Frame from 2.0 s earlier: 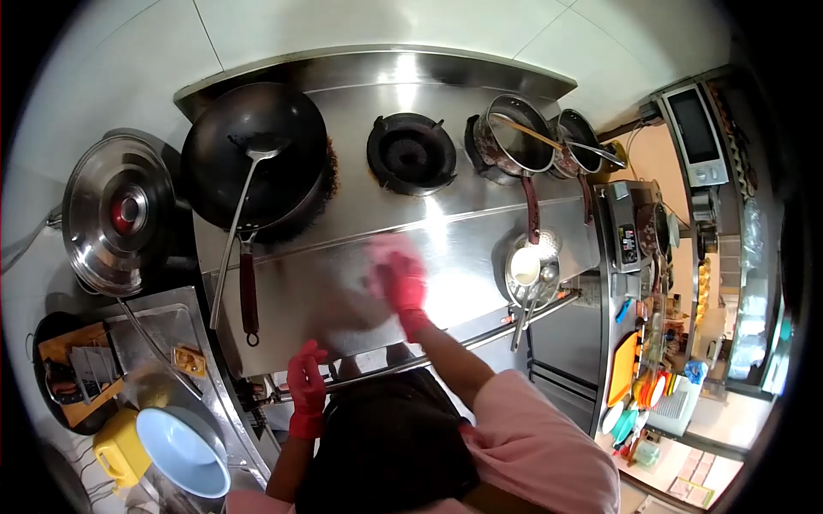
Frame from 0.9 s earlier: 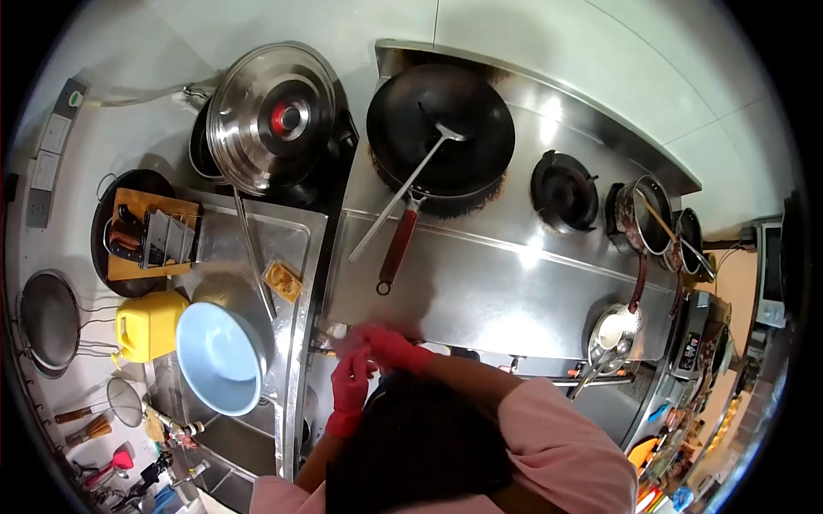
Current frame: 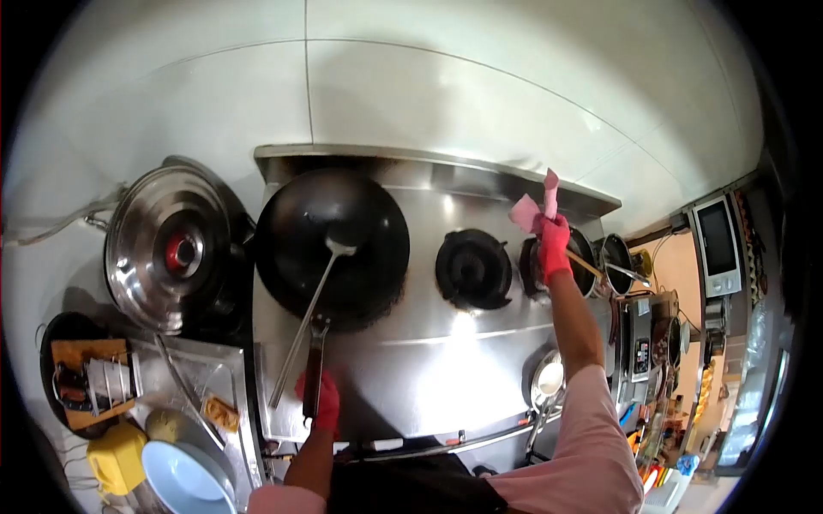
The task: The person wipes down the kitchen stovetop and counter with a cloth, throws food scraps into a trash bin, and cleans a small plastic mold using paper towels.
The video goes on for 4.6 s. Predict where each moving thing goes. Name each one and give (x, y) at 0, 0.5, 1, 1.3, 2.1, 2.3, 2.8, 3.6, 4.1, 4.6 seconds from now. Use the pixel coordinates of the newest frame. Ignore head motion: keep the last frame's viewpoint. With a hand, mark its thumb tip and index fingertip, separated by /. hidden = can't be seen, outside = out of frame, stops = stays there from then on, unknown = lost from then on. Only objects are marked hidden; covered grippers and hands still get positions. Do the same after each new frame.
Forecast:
pink cleaning cloth: (535, 208) (436, 187) (415, 190) (539, 176) (521, 196) (434, 189) (493, 204) (409, 299) (314, 359) (257, 334)
left hand: (322, 375)/(316, 373) (326, 369)/(323, 367) (329, 367)/(328, 367) (328, 366)/(330, 368) (322, 373)/(319, 374) (321, 373)/(318, 371) (321, 374)/(320, 371) (322, 372)/(321, 372) (306, 379)/(300, 371) (293, 351)/(273, 339)
right hand: (541, 214)/(544, 211) (443, 192)/(444, 186) (429, 187)/(428, 185) (538, 170)/(537, 176) (520, 189)/(523, 188) (435, 181)/(435, 180) (485, 193)/(482, 191) (419, 307)/(418, 300) (319, 366)/(312, 357) (313, 371)/(306, 364)

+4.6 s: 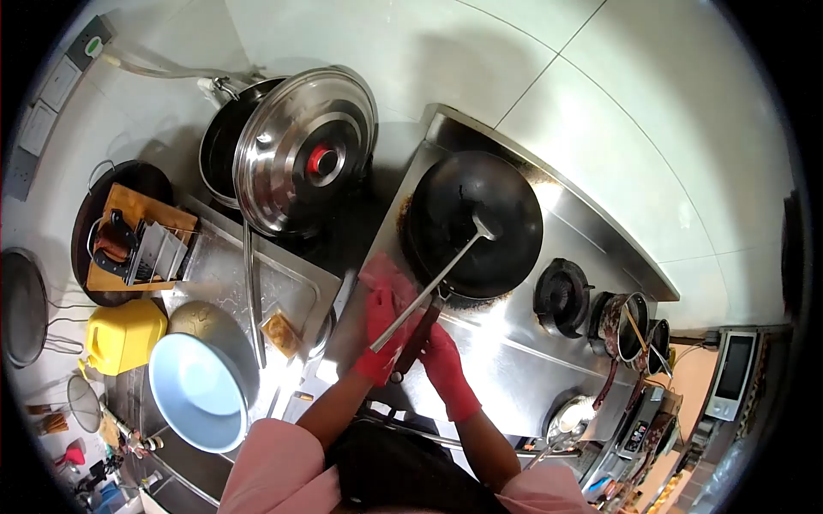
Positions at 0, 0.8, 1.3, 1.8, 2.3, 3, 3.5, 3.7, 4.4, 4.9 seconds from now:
pink cleaning cloth: (383, 274) (418, 159) (509, 187) (514, 183) (527, 168) (468, 130) (594, 238) (551, 230) (367, 355) (411, 396)
large black wok with metal spatula: (475, 225) (544, 261) (614, 296) (624, 301) (628, 302) (624, 291) (645, 290) (621, 275) (480, 230) (478, 230)
left hand: (413, 304)/(399, 285) (414, 178)/(415, 168) (526, 199)/(525, 197) (500, 172)/(495, 174) (518, 156)/(516, 166) (465, 124)/(459, 122) (591, 233)/(591, 225) (543, 226)/(541, 217) (354, 358)/(350, 351) (398, 392)/(394, 385)
right hand: (429, 329)/(422, 320) (503, 390)/(509, 381) (566, 402)/(568, 399) (574, 399)/(573, 395) (586, 400)/(583, 391) (587, 397)/(586, 388) (597, 397)/(596, 383) (580, 392)/(582, 382) (457, 361)/(461, 351) (474, 361)/(460, 355)

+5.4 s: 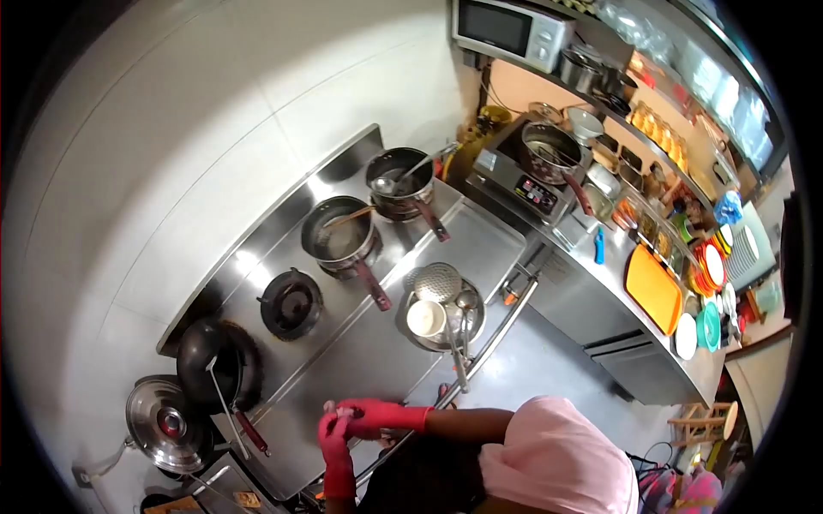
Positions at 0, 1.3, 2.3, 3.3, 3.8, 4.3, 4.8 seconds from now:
pink cleaning cloth: (345, 416) (441, 312) (444, 247) (505, 243) (474, 247) (461, 215) (526, 232)
steel bowl with white cup and utensils: (440, 311) (396, 362) (353, 381) stops
left hand: (343, 415)/(339, 410) (388, 390)/(393, 392) (358, 424)/(372, 427) (337, 415)/(347, 411) (371, 368)/(381, 364) (395, 340)/(404, 341) (407, 306)/(416, 309)
right hand: (347, 427)/(337, 414) (453, 335)/(442, 326) (435, 242)/(437, 244) (495, 254)/(501, 255) (479, 243)/(481, 233) (458, 218)/(459, 204) (536, 239)/(531, 224)

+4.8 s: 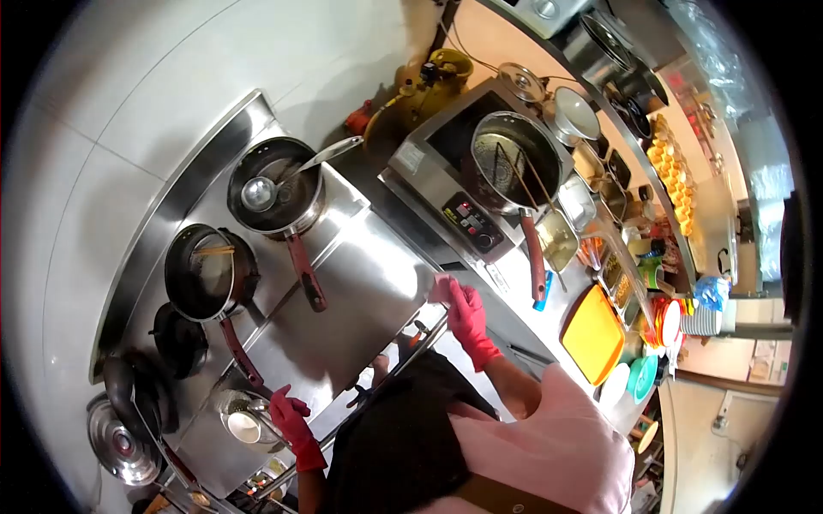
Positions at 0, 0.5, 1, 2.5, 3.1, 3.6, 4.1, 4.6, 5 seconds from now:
pink cleaning cloth: (442, 290) (475, 273) (362, 207) (311, 161) (201, 215) (236, 201) (245, 156) (180, 209) (241, 124)
saucepan with steel ladle: (275, 186) (275, 186) (275, 186) (177, 168) (111, 295) (115, 299) (114, 296) (112, 296) (115, 306)
left hand: (277, 394)/(290, 389) (281, 390)/(293, 384) (312, 350)/(318, 346) (219, 275)/(220, 284) (174, 376)/(178, 385) (176, 381)/(182, 389) (177, 377)/(183, 387) (172, 374)/(178, 383) (176, 381)/(182, 390)
right hand: (456, 300)/(452, 282) (471, 293)/(476, 276) (381, 216)/(382, 194) (303, 153)/(305, 152) (204, 216)/(203, 213) (242, 223)/(238, 217) (246, 143)/(252, 144) (188, 198)/(189, 192) (242, 108)/(246, 106)

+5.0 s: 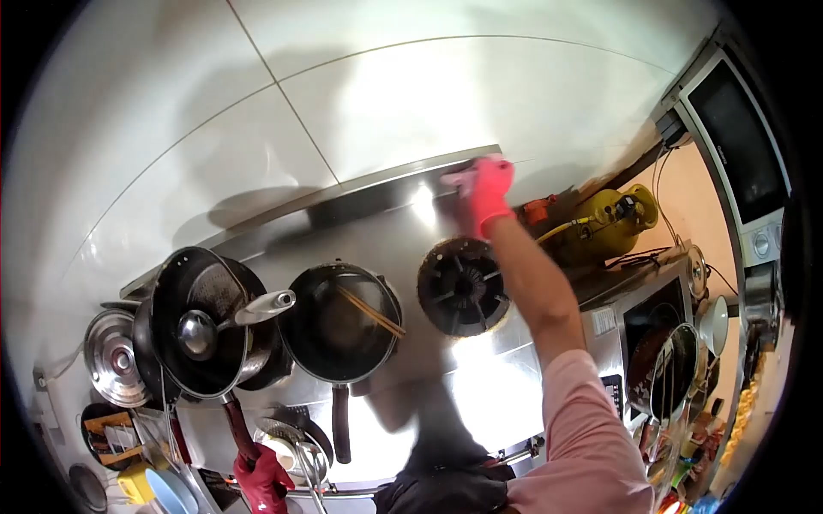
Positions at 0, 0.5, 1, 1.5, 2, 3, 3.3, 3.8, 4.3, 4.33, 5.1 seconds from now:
pink cleaning cloth: (465, 177) (478, 167) (476, 188) (520, 270) (485, 408) (512, 366) (539, 462) (436, 390) (321, 398) (311, 395) (268, 267)
saucepan with steel ladle: (207, 321) (207, 319) (206, 323) (293, 271) (483, 271) (472, 277) stops
saucepan with wooden chopsticks: (339, 323) (339, 323) (339, 323) (339, 323) (339, 323) (339, 323) (339, 323) (334, 325) (183, 359) (177, 363) (161, 403)
left hand: (265, 451)/(268, 460) (267, 454)/(271, 459) (269, 462)/(271, 467) (335, 455)/(332, 460) (491, 408)/(485, 416) (405, 481)/(405, 471) (318, 479)/(322, 475) (350, 432)/(348, 433) (228, 478)/(228, 478) (224, 480)/(224, 480) (216, 489)/(217, 491)
right hand: (477, 160)/(481, 161) (468, 147)/(478, 152) (473, 195)/(473, 189) (522, 288)/(520, 282) (497, 413)/(498, 402) (513, 383)/(506, 375) (534, 454)/(535, 450) (466, 391)/(469, 378) (317, 415)/(314, 408) (309, 411)/(305, 403) (258, 266)/(271, 268)

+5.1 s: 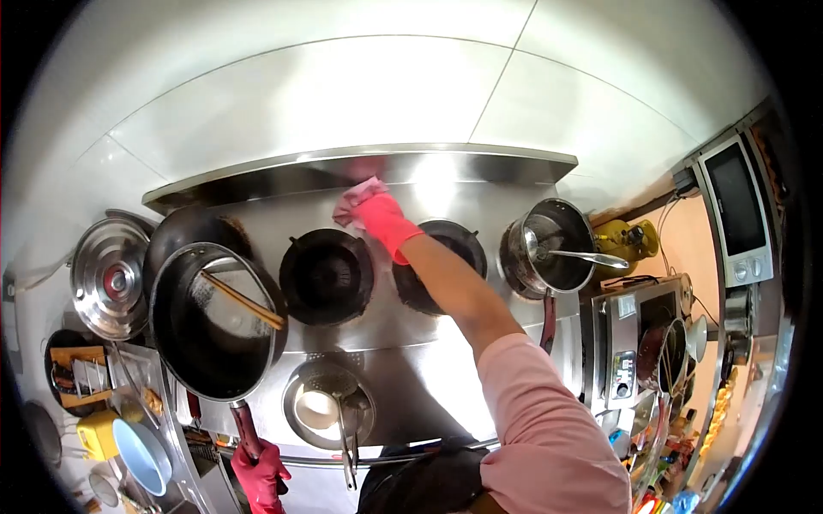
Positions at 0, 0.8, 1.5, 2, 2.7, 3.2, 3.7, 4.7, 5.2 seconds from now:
pink cleaning cloth: (358, 202) (378, 195) (326, 172) (494, 165) (576, 166) (455, 190) (378, 243) (551, 332) (420, 368)
saucepan with wooden chopsticks: (217, 321) (243, 269) (227, 259) (217, 281) (264, 249) (264, 251) (242, 314) (369, 304) (462, 272)
left hand: (272, 449)/(271, 452) (277, 415)/(276, 423) (265, 405)/(266, 414) (265, 413)/(266, 420) (284, 395)/(285, 405) (292, 398)/(292, 404) (299, 444)/(298, 447) (367, 428)/(363, 433) (439, 368)/(431, 372)
right hand: (349, 197)/(358, 204) (369, 172)/(359, 186) (335, 168)/(338, 159) (484, 151)/(483, 149) (566, 162)/(567, 160) (428, 198)/(435, 189) (359, 244)/(370, 237) (551, 336)/(553, 336) (429, 385)/(431, 371)

